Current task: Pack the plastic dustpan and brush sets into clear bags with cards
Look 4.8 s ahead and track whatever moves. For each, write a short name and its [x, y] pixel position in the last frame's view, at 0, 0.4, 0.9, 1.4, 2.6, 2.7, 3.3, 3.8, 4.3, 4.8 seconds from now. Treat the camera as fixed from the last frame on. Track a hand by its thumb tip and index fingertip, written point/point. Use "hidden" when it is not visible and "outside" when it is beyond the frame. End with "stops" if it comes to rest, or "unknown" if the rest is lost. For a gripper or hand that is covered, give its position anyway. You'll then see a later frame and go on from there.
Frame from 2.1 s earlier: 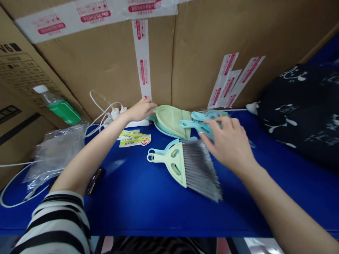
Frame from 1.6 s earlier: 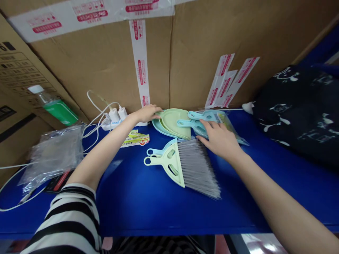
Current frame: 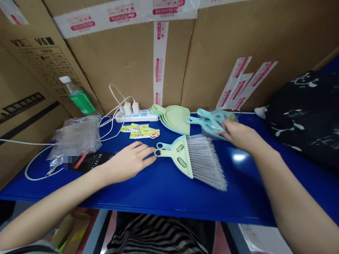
blue dustpan: [213, 127] [202, 114] [160, 147] [161, 150] [166, 153] [166, 153] [168, 156] [171, 175] [166, 168] [165, 153]
blue hand brush: [216, 126] [205, 112] [160, 143] [160, 147] [163, 150] [163, 150] [164, 155] [164, 172] [160, 167] [159, 151]
clear plastic bag: [221, 129] [209, 122] [168, 153] [167, 158] [172, 161] [172, 162] [173, 165] [183, 182] [178, 176] [171, 163]
yellow label card: [229, 120] [214, 112] [170, 141] [170, 147] [174, 151] [175, 151] [178, 155] [177, 123] [137, 131] [137, 131]
left hand: [146, 161]/[155, 159] [142, 158]/[152, 153] [151, 162]/[149, 141] [149, 163]/[152, 146] [149, 165]/[153, 150] [149, 165]/[153, 150] [148, 168]/[153, 153] [151, 181]/[159, 164] [147, 175]/[157, 166] [142, 162]/[153, 154]
right hand: [220, 130]/[219, 132] [207, 131]/[206, 136] [170, 165]/[169, 173] [183, 152]/[178, 154] [184, 146]/[187, 153] [182, 147]/[187, 153] [182, 149]/[174, 140] [187, 121]/[178, 104] [149, 124]/[143, 121] [180, 140]/[174, 133]

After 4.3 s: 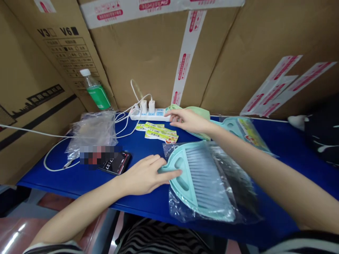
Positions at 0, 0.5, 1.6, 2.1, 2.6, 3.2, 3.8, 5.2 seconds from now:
blue dustpan: [199, 179] [193, 161] [190, 158] [189, 159] stops
blue hand brush: [192, 177] [187, 158] [188, 155] [185, 157] [184, 157] [184, 157] [182, 159] [183, 160]
clear plastic bag: [208, 188] [199, 171] [95, 132] [92, 130] [96, 128] [100, 126] [97, 128] [94, 123]
left hand: [168, 180]/[179, 172] [164, 166]/[175, 158] [62, 143]/[72, 141] [54, 148]/[68, 138] [79, 142]/[90, 135] [109, 137]/[111, 132] [108, 135]/[113, 130] [107, 128]/[107, 123]
right hand: [169, 124]/[162, 121] [209, 146]/[196, 136] [213, 151]/[199, 129] [210, 154]/[197, 131] [209, 155]/[196, 132] [209, 154]/[197, 132] [208, 156]/[196, 132] [210, 157]/[195, 132]

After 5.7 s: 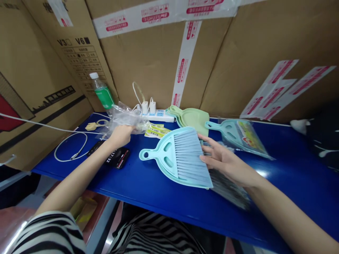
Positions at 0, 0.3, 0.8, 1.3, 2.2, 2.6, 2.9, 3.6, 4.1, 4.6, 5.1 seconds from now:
blue dustpan: [181, 158] [182, 157] [181, 157] [181, 158] [182, 158] [182, 155] [185, 148] [183, 130] [161, 122] [190, 115] [198, 119]
blue hand brush: [177, 156] [178, 155] [177, 155] [177, 155] [178, 155] [178, 152] [184, 146] [200, 149] [217, 147] [208, 151] [212, 164]
clear plastic bag: [125, 119] [126, 120] [126, 127] [127, 131] [126, 126] [120, 123] stops
pile of clear plastic bags: [123, 122] [124, 123] [124, 130] [125, 134] [124, 131] [118, 127] stops
left hand: [125, 133]/[132, 129] [133, 138]/[137, 136] [122, 124]/[121, 118] [126, 123]/[128, 123] [127, 122]/[133, 113] [156, 157]/[157, 145] [164, 153]/[160, 147] [162, 144]/[162, 138] [144, 128]/[142, 122] [173, 111]/[173, 106] [180, 111]/[186, 107]
right hand: [199, 154]/[191, 132] [201, 153]/[192, 132] [198, 153]/[191, 132] [199, 153]/[191, 132] [199, 153]/[191, 132] [200, 150]/[193, 131] [205, 147]/[195, 141] [196, 159]/[199, 164] [208, 155]/[215, 162] [197, 163]/[206, 167] [227, 142]/[226, 145]

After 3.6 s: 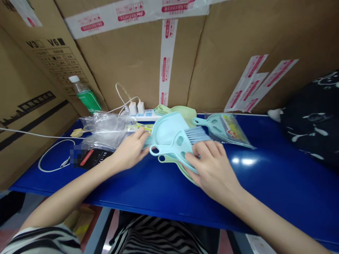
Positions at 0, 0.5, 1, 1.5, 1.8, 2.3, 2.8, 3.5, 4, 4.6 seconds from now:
blue dustpan: [169, 130] [148, 123] [177, 114] [185, 117] [187, 117] [183, 116] stops
blue hand brush: [185, 147] [202, 143] [195, 147] [198, 163] stops
blue dustpan: [225, 128] [225, 128] [225, 128] [225, 128] [223, 124] [224, 125] [197, 120] [162, 137] [161, 145] [166, 150]
blue hand brush: [224, 126] [224, 126] [224, 126] [224, 126] [223, 123] [224, 123] [197, 118] [158, 136] [159, 143] [162, 147]
clear plastic bag: [234, 131] [234, 131] [234, 131] [234, 131] [229, 126] [229, 128] [201, 126] [164, 144] [163, 152] [166, 158]
yellow label card: [233, 127] [233, 127] [233, 127] [233, 127] [232, 123] [234, 122] [207, 118] [168, 133] [168, 140] [175, 141]
left hand: [150, 146]/[150, 139] [130, 131]/[129, 125] [159, 111]/[160, 106] [167, 110]/[173, 106] [173, 110]/[178, 106] [206, 123]/[206, 118] [179, 121]/[181, 110] [132, 146]/[140, 130] [133, 152]/[141, 133] [137, 155]/[145, 138]
right hand: [182, 158]/[186, 162] [194, 152]/[202, 158] [186, 160]/[194, 164] [211, 137]/[211, 141] [228, 131]/[234, 133] [234, 134]/[234, 136] [211, 139]/[214, 138] [203, 137]/[195, 140] [182, 140]/[180, 141] [176, 150]/[182, 139]

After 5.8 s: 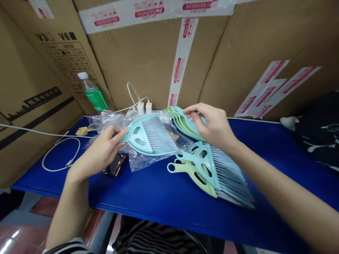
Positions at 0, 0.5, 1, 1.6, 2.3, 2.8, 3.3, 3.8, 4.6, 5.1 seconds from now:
blue dustpan: [149, 137] [182, 153] [196, 136] [191, 140] [189, 142] [190, 144] [189, 146] [189, 146] [222, 126] [200, 121]
blue hand brush: [148, 135] [177, 151] [194, 134] [187, 140] [187, 141] [187, 143] [186, 144] [186, 144] [230, 146] [226, 161]
clear plastic bag: [153, 145] [182, 163] [139, 135] [121, 135] [121, 133] [122, 132] [121, 131] [117, 126] stops
yellow label card: [166, 131] [156, 136] stops
left hand: [125, 143]/[133, 127] [143, 152]/[161, 143] [112, 153]/[128, 149] [130, 142]/[132, 129] [128, 138]/[133, 121] [129, 130]/[127, 114] [121, 120]/[118, 109] [144, 135]/[148, 123] [194, 139]/[199, 129] [186, 112]/[191, 109]
right hand: [186, 117]/[178, 118] [195, 148]/[183, 137] [211, 142]/[203, 127] [206, 143]/[202, 129] [207, 143]/[198, 129] [208, 143]/[196, 129] [207, 145]/[195, 129] [207, 144]/[193, 129] [212, 157]/[214, 160] [214, 173]/[223, 174]

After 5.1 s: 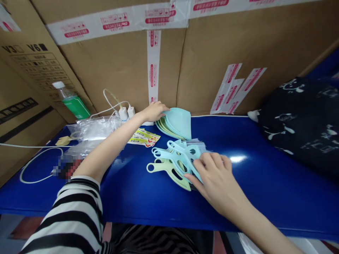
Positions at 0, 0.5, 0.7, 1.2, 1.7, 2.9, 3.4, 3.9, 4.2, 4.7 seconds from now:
green hand brush: [180, 179] [180, 179] [178, 176] [194, 172] [202, 172] [202, 158] [202, 158] [198, 157] stops
blue brush with gray bristles: hidden hidden [174, 147] [187, 168] [190, 163] [190, 153] [190, 155] [189, 155] stops
blue hand brush: [191, 157] [184, 157] [183, 158] [206, 159] [214, 161] [215, 147] [215, 149] [224, 154] stops
left hand: [164, 114]/[169, 111] [163, 127]/[165, 124] [158, 175]/[166, 144] [172, 163]/[181, 146] [182, 140]/[184, 138] [163, 125]/[165, 127] [165, 143]/[168, 140] [148, 178]/[158, 173] [147, 190]/[153, 188] [149, 186]/[144, 186]
right hand: [185, 169]/[194, 169] [175, 182]/[182, 168] [177, 188]/[182, 166] [199, 180]/[192, 160] [209, 182]/[201, 161] [206, 163]/[197, 147] [206, 167]/[203, 145] [170, 171]/[166, 158] [153, 177]/[160, 182] [155, 173]/[157, 174]

